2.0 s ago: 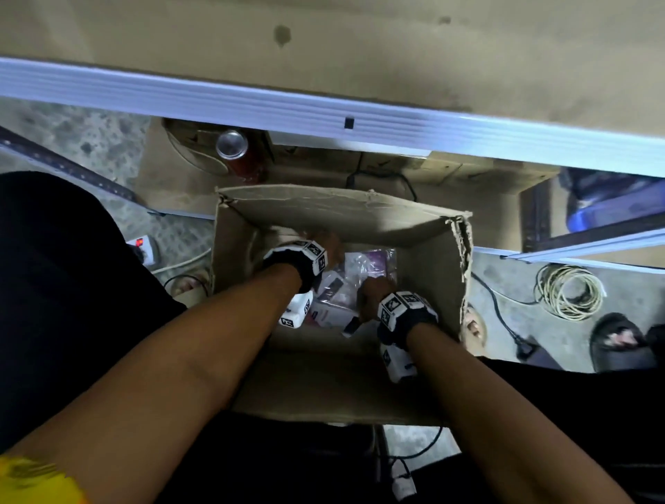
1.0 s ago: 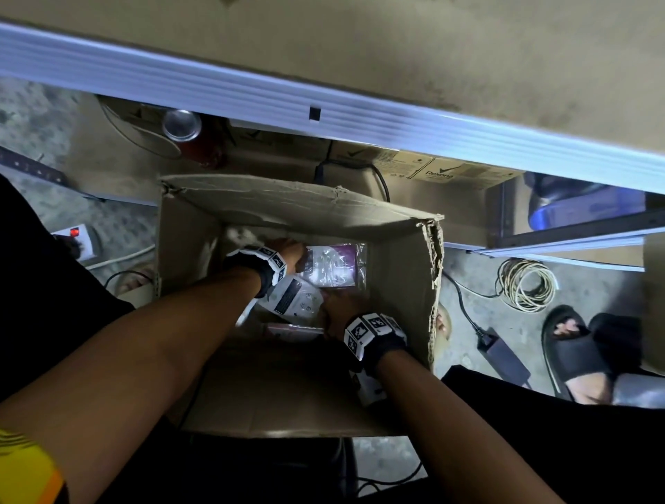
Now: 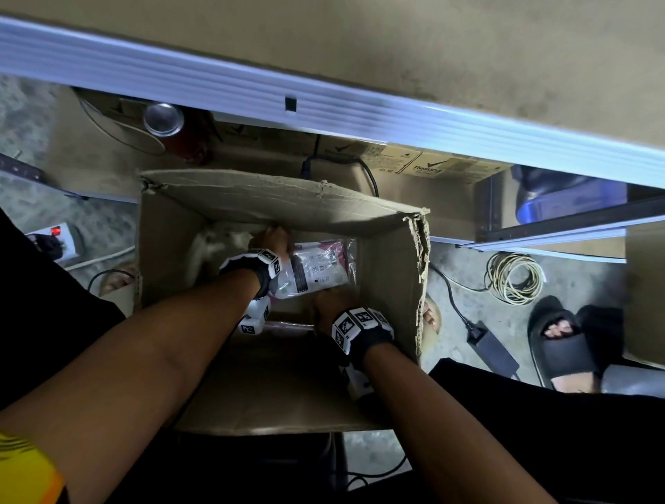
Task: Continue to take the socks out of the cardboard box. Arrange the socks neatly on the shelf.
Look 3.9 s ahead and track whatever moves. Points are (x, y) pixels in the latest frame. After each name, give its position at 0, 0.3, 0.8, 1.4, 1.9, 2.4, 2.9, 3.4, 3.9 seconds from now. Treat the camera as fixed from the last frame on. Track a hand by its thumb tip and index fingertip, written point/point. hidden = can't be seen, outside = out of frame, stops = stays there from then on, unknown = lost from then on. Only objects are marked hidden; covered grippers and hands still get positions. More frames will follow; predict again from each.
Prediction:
pink packet of beige stockings: (291, 327) (289, 326) (287, 315) (297, 325) (318, 381) hidden hidden hidden outside
pink and white stocking packet: (308, 271) (309, 271) (304, 278) (274, 269) (95, 328) hidden hidden hidden outside
left hand: (284, 252)/(292, 258) (286, 251)/(288, 252) (295, 261)/(298, 263) (270, 236)/(275, 249) unknown
right hand: (319, 308)/(316, 294) (320, 316)/(318, 304) (322, 294)/(321, 284) (344, 311)/(335, 304) (466, 408)/(473, 310) unknown

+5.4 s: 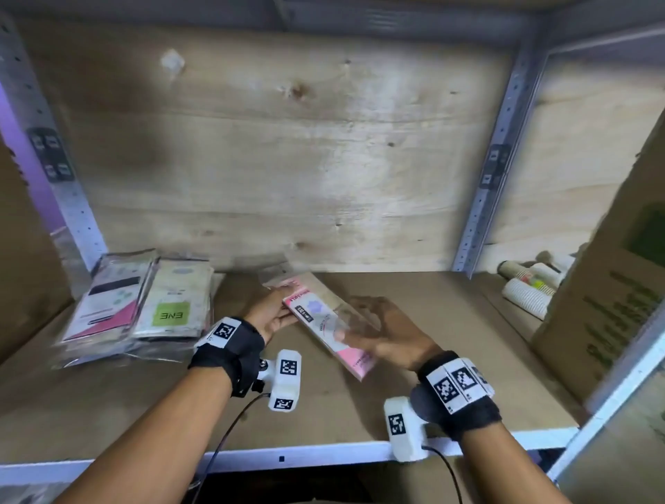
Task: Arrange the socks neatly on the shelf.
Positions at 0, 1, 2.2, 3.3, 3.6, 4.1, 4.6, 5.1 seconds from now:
pink packet of beige stockings: (324, 322) (329, 350) (361, 339) (430, 310) stops
green packet of grey liner socks: (175, 298) (175, 298) (175, 298) (175, 298) (175, 298) (175, 298) (175, 298) (201, 306)
left hand: (297, 287)/(300, 284) (282, 278)/(279, 306) (344, 343)/(333, 341) (422, 321)/(416, 318) (428, 317)/(422, 316) (328, 288)/(326, 299) (170, 271)/(175, 287) (156, 269)/(161, 284)
right hand: (335, 335)/(346, 303) (354, 354)/(340, 336) (373, 354)/(386, 353) (443, 323)/(448, 315) (449, 320)/(454, 312) (413, 322)/(411, 320) (249, 304)/(252, 310) (179, 316)/(201, 320)

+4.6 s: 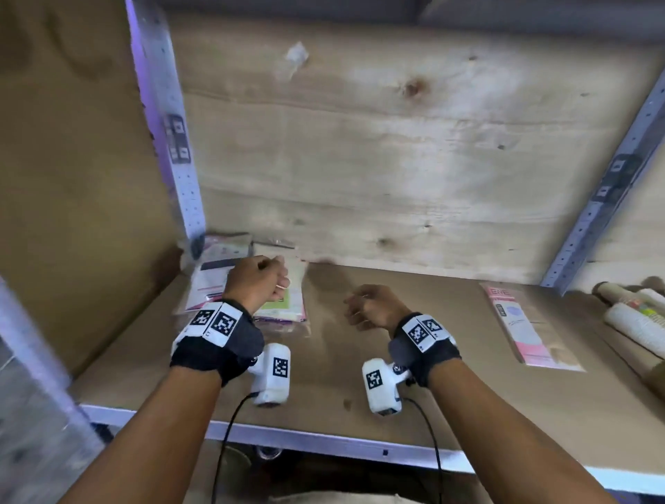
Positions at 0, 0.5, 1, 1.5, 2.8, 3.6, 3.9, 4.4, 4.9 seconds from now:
green packet of grey liner socks: (285, 288) (278, 292) (350, 288) (403, 281) (427, 334) (441, 330) (442, 342) (451, 328) (462, 316)
left hand: (280, 257)/(285, 273) (268, 255)/(273, 269) (314, 293)/(330, 262) (381, 279)/(374, 282) (385, 274)/(388, 286) (430, 361)/(417, 352) (428, 362)/(400, 352) (447, 343)/(432, 340) (457, 331)/(449, 326)
right hand: (344, 296)/(346, 303) (277, 300)/(296, 306) (373, 285)/(370, 281) (452, 248)/(435, 268) (462, 341)/(457, 337) (462, 360)/(465, 349) (462, 366)/(470, 364) (469, 340)/(475, 331) (475, 331)/(479, 322)

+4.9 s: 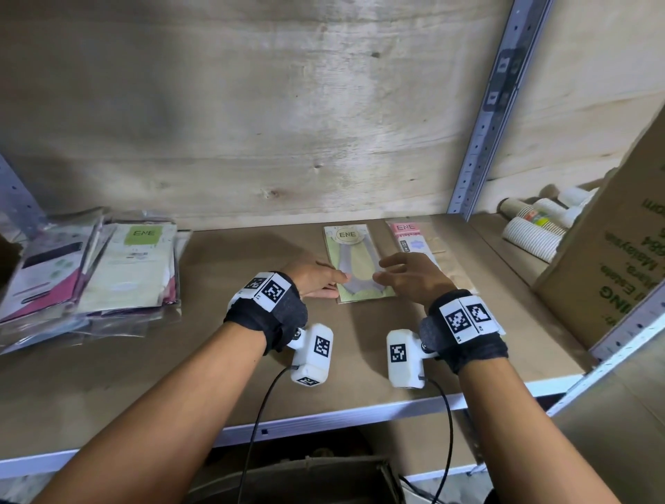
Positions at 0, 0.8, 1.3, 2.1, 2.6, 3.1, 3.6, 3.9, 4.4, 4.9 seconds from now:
green packet of white liner socks: (130, 266) (130, 266) (130, 266) (208, 282) (258, 268) (288, 294) (303, 321) (307, 318) (339, 268) (358, 257)
left hand: (352, 280)/(344, 276) (237, 253)/(237, 262) (74, 251)/(75, 269) (147, 259)/(146, 267) (226, 224)/(235, 243) (263, 259)/(268, 258) (253, 249)/(254, 257) (251, 240)/(258, 255) (323, 296)/(322, 294) (344, 278)/(332, 273)
right hand: (372, 275)/(380, 264) (336, 278)/(336, 274) (172, 271)/(189, 281) (231, 290)/(237, 284) (291, 305)/(271, 273) (329, 282)/(325, 278) (339, 322)/(335, 309) (345, 320)/(343, 310) (357, 279)/(366, 275) (374, 273)/(384, 256)

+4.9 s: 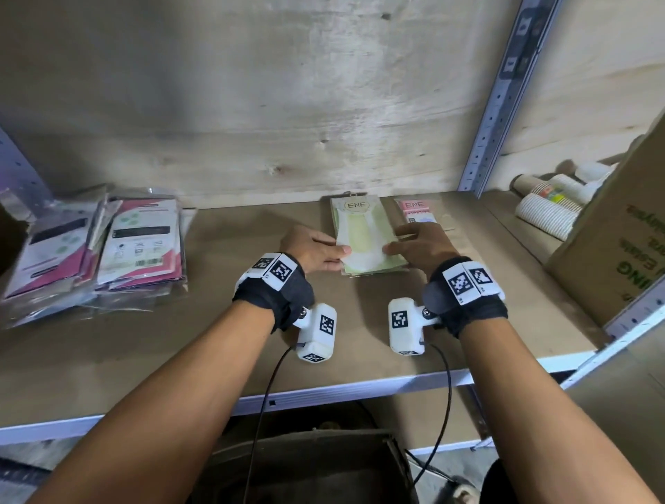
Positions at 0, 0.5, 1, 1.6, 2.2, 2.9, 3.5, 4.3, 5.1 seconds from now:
pink packet of black stockings: (140, 242) (140, 242) (140, 242) (140, 242) (141, 240) (216, 238) (281, 255) (298, 285) (300, 248)
left hand: (351, 254)/(338, 250) (350, 260)/(348, 252) (343, 256)/(344, 252) (210, 211)/(219, 225) (65, 219)/(72, 230) (170, 191)/(184, 209) (250, 224)/(254, 221) (240, 200)/(229, 236) (217, 201)/(232, 232)
right hand: (381, 250)/(392, 233) (387, 253)/(395, 240) (385, 250)/(395, 239) (318, 254)/(319, 252) (147, 258)/(184, 254) (246, 251)/(257, 245) (311, 243)/(323, 223) (338, 288)/(335, 286) (344, 260)/(344, 265)

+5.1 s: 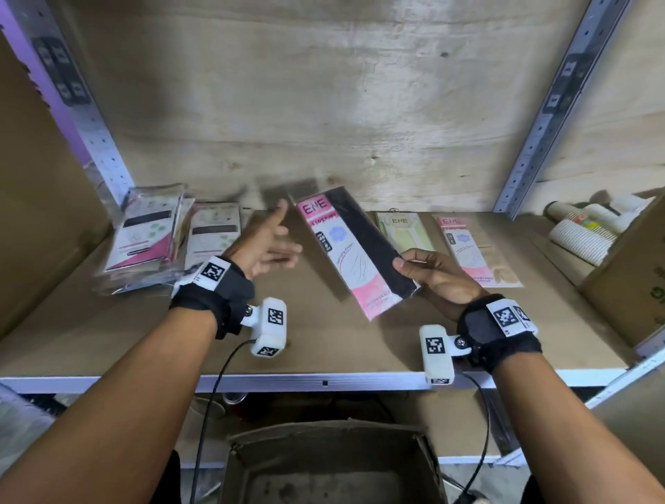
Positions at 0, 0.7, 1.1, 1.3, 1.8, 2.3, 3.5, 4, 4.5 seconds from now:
pink packet of black stockings: (355, 249) (350, 247) (347, 262) (346, 266) (345, 252) (347, 249) (339, 254) stops
pink packet of black stockings: (213, 235) (213, 235) (213, 235) (213, 235) (213, 235) (213, 235) (215, 237) (261, 237) (298, 214)
left hand: (289, 203)/(293, 231) (334, 277)/(338, 278) (332, 283)/(319, 285) (334, 283)/(316, 283) (336, 272)/(329, 269) (333, 266)/(329, 264) (172, 230)/(173, 236) (218, 260)/(225, 215) (280, 237)/(281, 230)
right hand: (394, 263)/(394, 268) (374, 276)/(378, 274) (366, 279)/(376, 284) (364, 289)/(376, 287) (361, 272)/(371, 263) (361, 269)/(371, 261) (218, 254)/(245, 252) (274, 224)/(270, 226) (344, 194)/(336, 214)

